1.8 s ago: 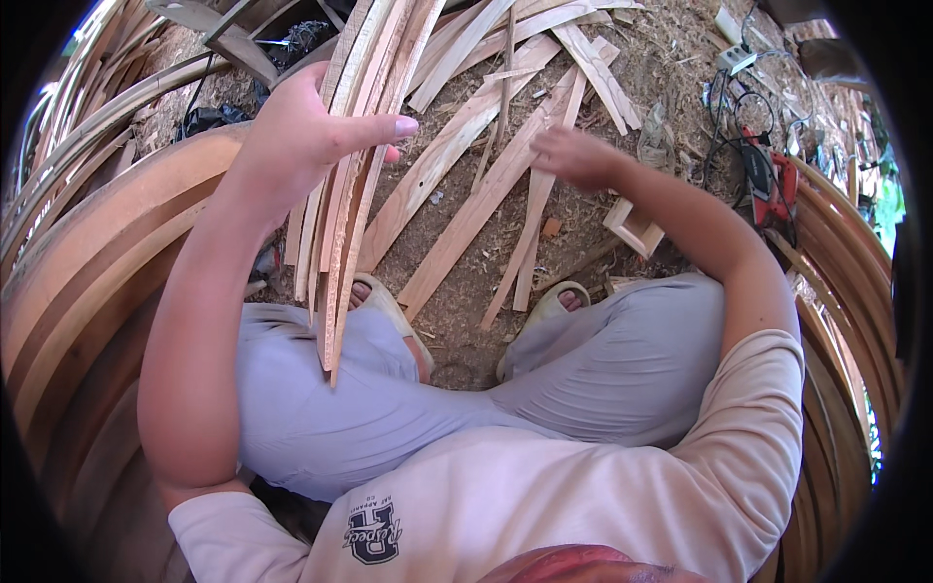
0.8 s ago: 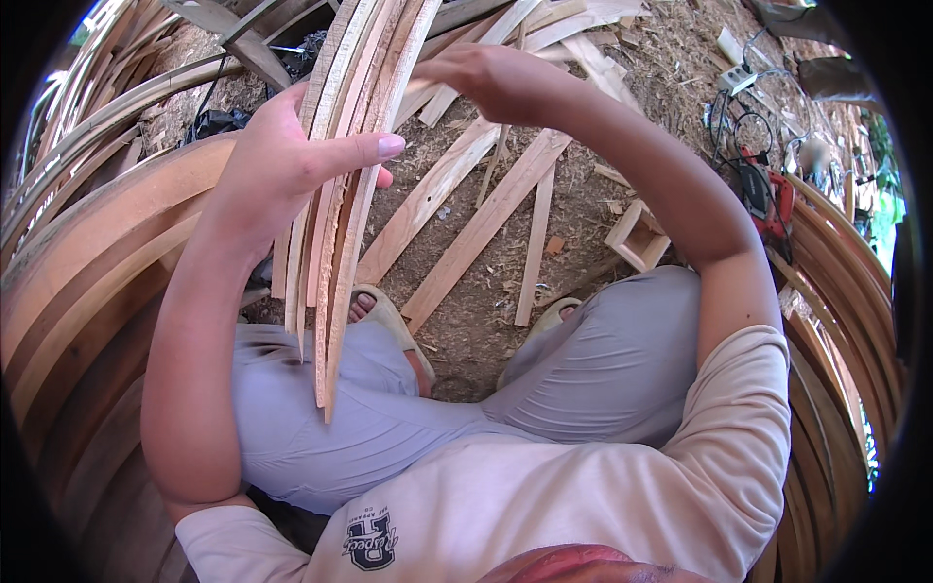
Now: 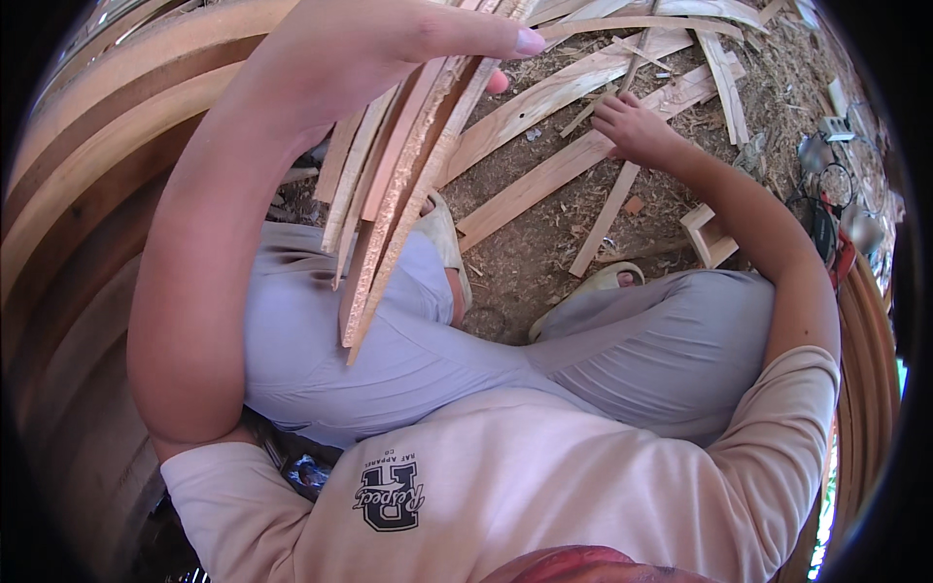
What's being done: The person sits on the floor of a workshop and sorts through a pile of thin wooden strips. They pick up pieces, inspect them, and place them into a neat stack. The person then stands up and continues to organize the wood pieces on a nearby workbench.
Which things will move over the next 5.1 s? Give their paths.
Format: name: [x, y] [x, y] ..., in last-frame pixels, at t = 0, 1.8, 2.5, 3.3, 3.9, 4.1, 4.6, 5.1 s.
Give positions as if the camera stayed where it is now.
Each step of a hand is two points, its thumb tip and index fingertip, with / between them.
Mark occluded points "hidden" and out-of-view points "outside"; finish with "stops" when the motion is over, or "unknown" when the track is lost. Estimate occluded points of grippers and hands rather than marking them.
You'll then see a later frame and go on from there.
bundle of wooden strips: [430, 87] outside outside outside outside outside outside outside
wide pinkish wooden slat: [590, 150] [630, 131] hidden hidden hidden hidden outside hidden
wide knotty wooden slat: [547, 96] [547, 96] [547, 96] [547, 96] [547, 96] [547, 96] [584, 102] [659, 23]
left hand: [577, 39]/[538, 6] outside outside [654, 10]/outside outside outside outside outside
right hand: [616, 155]/[600, 127] [639, 124]/[618, 122] unknown

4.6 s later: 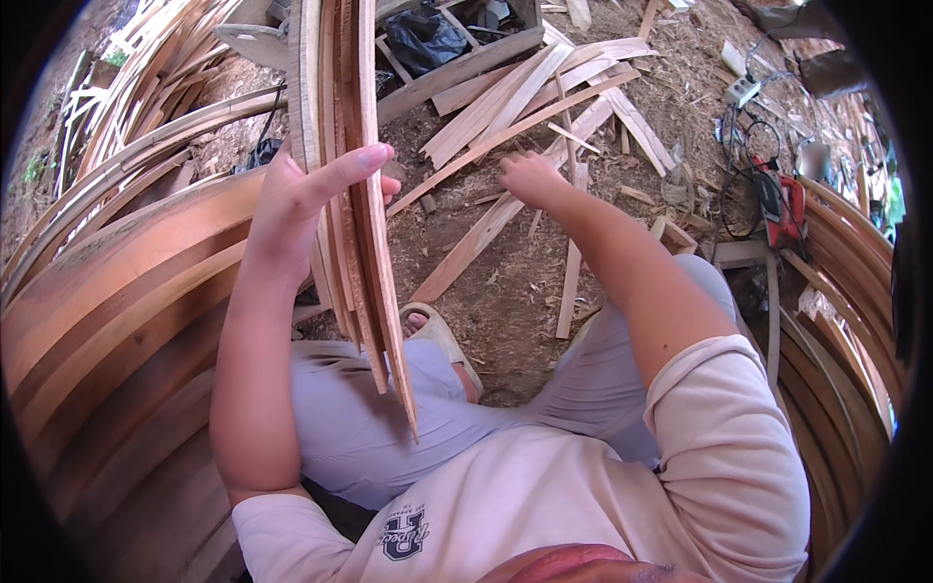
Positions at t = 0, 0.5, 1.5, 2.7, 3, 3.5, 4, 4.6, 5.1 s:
bundle of wooden strips: [338, 146] [364, 140] [377, 142] [380, 139] [394, 137] [389, 142] [469, 94] [456, 96] [412, 112]
wide pinkish wooden slat: [370, 168] [396, 166] hidden hidden hidden hidden hidden hidden hidden
wide knotty wooden slat: [513, 197] [541, 121] [577, 128] [630, 131] stops
short flat wooden slat: hidden hidden hidden [523, 110] [539, 114] [538, 120] [584, 100] [581, 127] [507, 88]
left hand: [390, 151]/[375, 141] [415, 154]/[398, 139] [425, 147]/[406, 128] [431, 153]/[401, 133] [445, 152]/[415, 132] [440, 153]/[412, 131] [521, 122]/[492, 96] [493, 132]/[464, 100] [458, 147]/[428, 119]
right hand: [520, 189]/[512, 184] [543, 121]/[533, 110] [560, 115]/[558, 110] [531, 93]/[539, 91] [548, 103]/[556, 97] [537, 102]/[549, 98] [604, 67]/[598, 54] [592, 100]/[588, 102] [517, 85]/[531, 80]

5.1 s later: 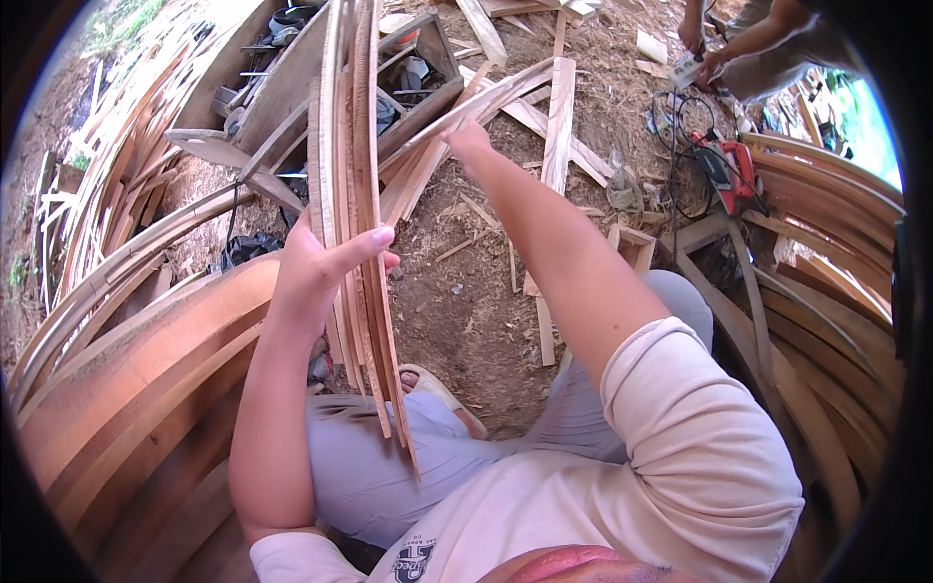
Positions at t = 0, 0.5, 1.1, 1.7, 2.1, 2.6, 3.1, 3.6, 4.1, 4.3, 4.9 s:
bundle of wooden strips: [347, 204] [344, 203] [351, 193] [345, 189] [339, 203] [358, 194] [361, 200] [375, 245] [376, 256] [387, 257] [379, 256]
wide knotty wooden slat: [555, 163] [545, 174] [475, 122] [452, 118] [452, 145] [464, 133] [536, 108] [443, 208] [517, 255] [515, 252] [468, 179]
short narrow wooden strip: [542, 306] [542, 306] [542, 306] [542, 306] [542, 306] [542, 306] [542, 306] [542, 306] [542, 306] [542, 306] [528, 281]
left hand: [390, 229]/[364, 203] [387, 222]/[364, 204] [383, 227]/[360, 208] [382, 221]/[362, 203] [383, 223]/[356, 203] [401, 204]/[373, 189] [407, 211]/[381, 199] [421, 209]/[393, 197] [422, 213]/[401, 203] [455, 204]/[430, 179] [428, 215]/[405, 206]
right hand: [448, 138]/[461, 129] [541, 178]/[562, 177] [429, 137]/[438, 136] [444, 150]/[425, 131] [469, 162]/[448, 147] [487, 145]/[461, 128] [553, 119]/[540, 99] [490, 159]/[475, 147] [534, 278]/[516, 271] [527, 268]/[508, 262] [522, 244]/[522, 237]

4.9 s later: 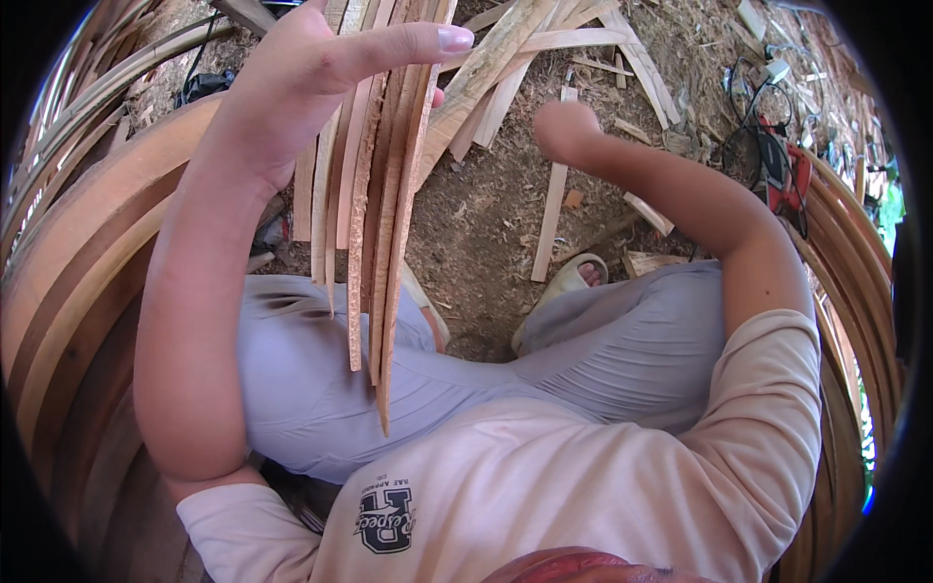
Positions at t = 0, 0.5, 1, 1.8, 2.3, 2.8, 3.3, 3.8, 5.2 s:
bundle of wooden strips: [376, 95] [425, 57] outside [495, 74] [519, 61] [458, 43] [422, 71] [401, 23] [403, 60]
short narrow wooden strip: [555, 185] [581, 143] [529, 24] hidden hidden hidden hidden hidden hidden
whitish split wooden slat: [641, 66] [641, 66] [641, 66] [641, 66] [641, 66] [641, 66] [627, 73] [619, 73] [729, 57]
left hand: [491, 42]/[437, 35] [506, 41]/[457, 2] [522, 26]/outside [521, 61]/[508, 47] [529, 22]/[545, 45] [487, 61]/[462, 53] [428, 122]/[412, 83] [425, 55]/[419, 41] [432, 106]/[414, 75]
right hand: [549, 138]/[551, 130] [577, 117]/[576, 123] outside [521, 11]/[496, 47] [540, 15]/[515, 36] [538, 36]/[518, 66] [604, 65]/[627, 62] [539, 127]/[541, 108] [528, 13]/[520, 2]

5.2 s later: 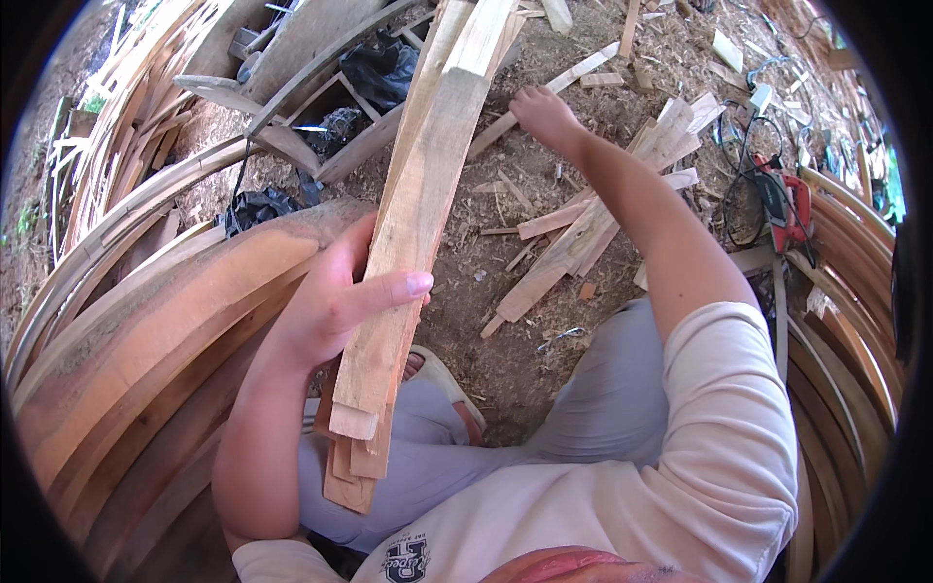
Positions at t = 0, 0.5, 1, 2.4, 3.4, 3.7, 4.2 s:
bundle of wooden strips: [408, 233] [435, 222] [449, 225] [472, 233] [465, 247] [469, 237] [463, 233]
pale pointed wooden strip: [539, 96] [543, 141] hidden [581, 183] [578, 182] [573, 174] [566, 186]
left hand: [429, 281]/[421, 234] [454, 280]/[441, 227] [472, 267]/[455, 218] [503, 258]/[476, 213] [503, 274]/[469, 224] [499, 276]/[469, 225] [495, 260]/[475, 210]
right hand: [524, 116]/[515, 106] [515, 157]/[508, 148] [584, 227]/[552, 203] [604, 206]/[581, 196] [581, 185]/[572, 185] [571, 190]/[566, 188] [564, 200]/[550, 197]

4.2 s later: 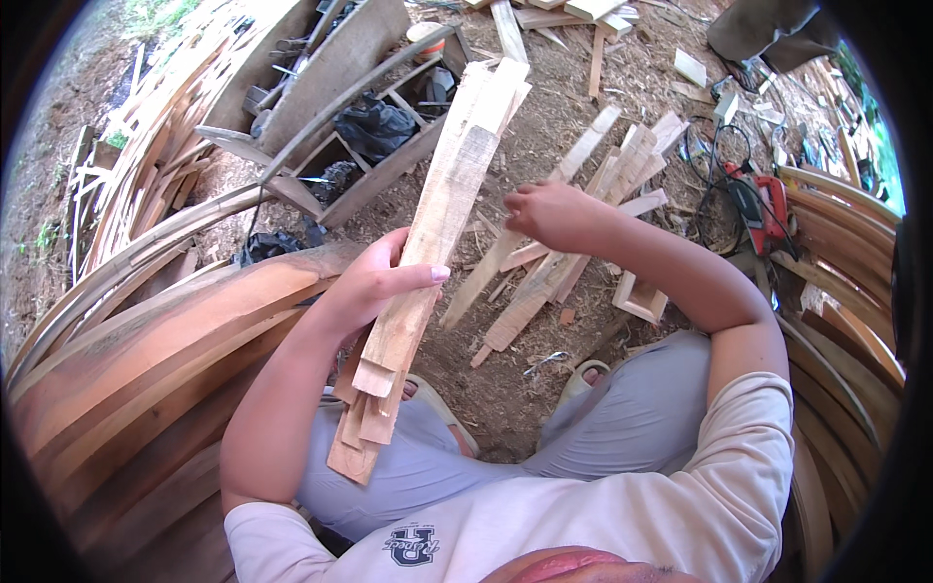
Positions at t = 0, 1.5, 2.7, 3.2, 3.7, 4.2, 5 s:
bundle of wooden strips: [426, 255] [424, 252] [458, 264] [426, 258] [423, 273] [421, 264] [153, 263]
wide knotty wooden slat: [571, 251] [571, 251] [571, 251] [571, 251] [569, 243] [573, 221] [606, 150]
pale pointed wooden strip: [528, 216] [547, 240] [434, 256] [411, 260] [409, 277] [405, 268] hidden
left hand: [446, 272]/[439, 238] [448, 253]/[438, 226] [413, 218]/[452, 231] [442, 258]/[442, 263] [445, 270]/[444, 268] [432, 276]/[437, 264] [142, 449]/[196, 281]
right hand: [527, 229]/[515, 227] [574, 228]/[553, 220] [444, 381]/[387, 281] [603, 226]/[550, 199] [600, 222]/[565, 210] [589, 205]/[565, 196] [663, 183]/[637, 138]

